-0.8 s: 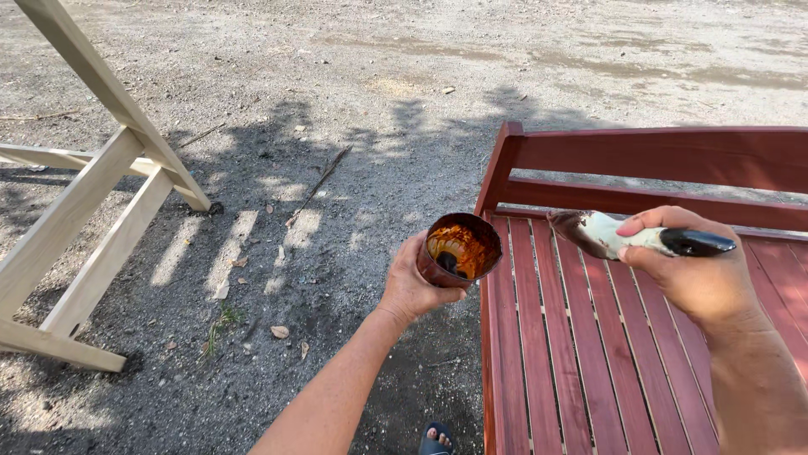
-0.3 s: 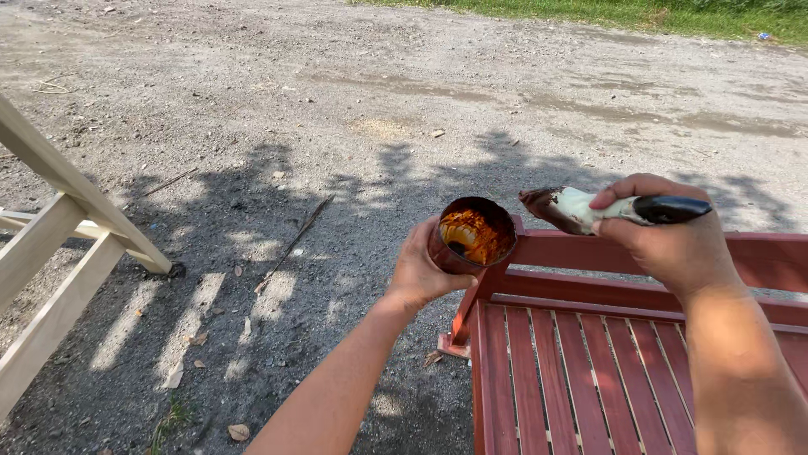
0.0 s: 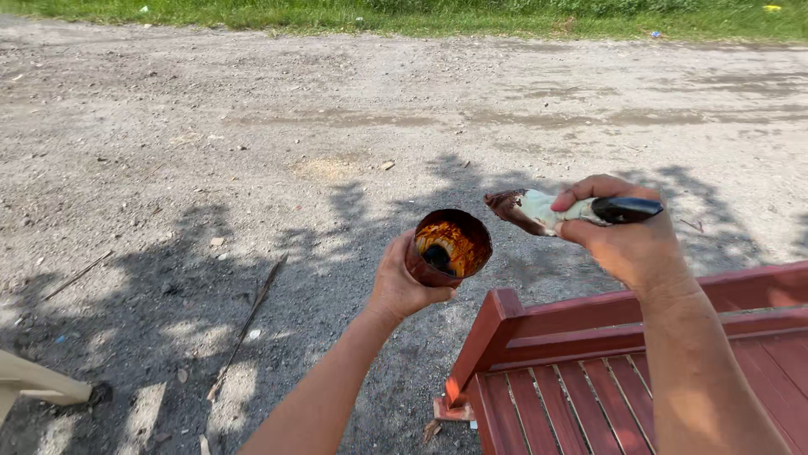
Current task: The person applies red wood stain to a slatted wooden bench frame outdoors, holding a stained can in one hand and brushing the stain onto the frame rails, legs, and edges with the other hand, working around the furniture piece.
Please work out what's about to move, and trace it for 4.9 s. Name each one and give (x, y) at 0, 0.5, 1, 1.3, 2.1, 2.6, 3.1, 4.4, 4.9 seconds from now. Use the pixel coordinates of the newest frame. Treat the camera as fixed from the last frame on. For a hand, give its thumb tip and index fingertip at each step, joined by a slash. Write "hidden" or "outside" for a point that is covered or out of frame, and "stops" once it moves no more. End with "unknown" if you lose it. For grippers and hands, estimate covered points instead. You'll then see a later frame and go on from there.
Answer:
stain can: (449, 248) (510, 170) (543, 140) (571, 141) (752, 162) outside outside outside outside
paintbrush with black handle: (571, 211) (595, 124) (546, 114) (572, 122) (759, 133) outside outside outside outside
left hand: (455, 295)/(423, 231) (498, 209)/(496, 161) (526, 165)/(546, 127) (552, 162)/(583, 127) (717, 179)/(763, 151) outside outside outside outside
right hand: (561, 232)/(560, 211) (576, 150)/(580, 129) (539, 125)/(539, 116) (562, 129)/(565, 124) (744, 141)/(750, 132) outside outside outside outside

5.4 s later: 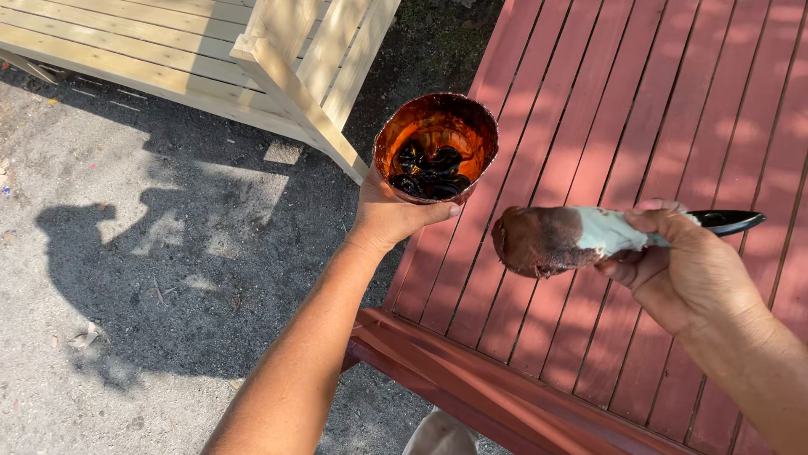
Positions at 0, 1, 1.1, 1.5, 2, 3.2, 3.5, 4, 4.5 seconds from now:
stain can: (436, 149) (476, 161) (486, 166) (544, 196) (662, 228) (801, 255) (661, 222) (499, 162) (484, 149)
paintbrush with black handle: (621, 233) (433, 316) (443, 322) (497, 346) (606, 401) outside outside (434, 327) (437, 312)
left hand: (460, 210)/(427, 147) (477, 223)/(453, 137) (484, 230)/(463, 143) (536, 259)/(520, 169) (639, 301)/(627, 209) (758, 336)/(761, 223) (635, 297)/(630, 202) (491, 234)/(482, 142) (484, 217)/(472, 139)
right hand: (639, 214)/(637, 215) (436, 295)/(436, 305) (446, 298)/(447, 309) (498, 323)/(500, 336) (606, 374)/(604, 385) outside (646, 434)/(670, 434) (424, 306)/(440, 303) (442, 285)/(446, 296)

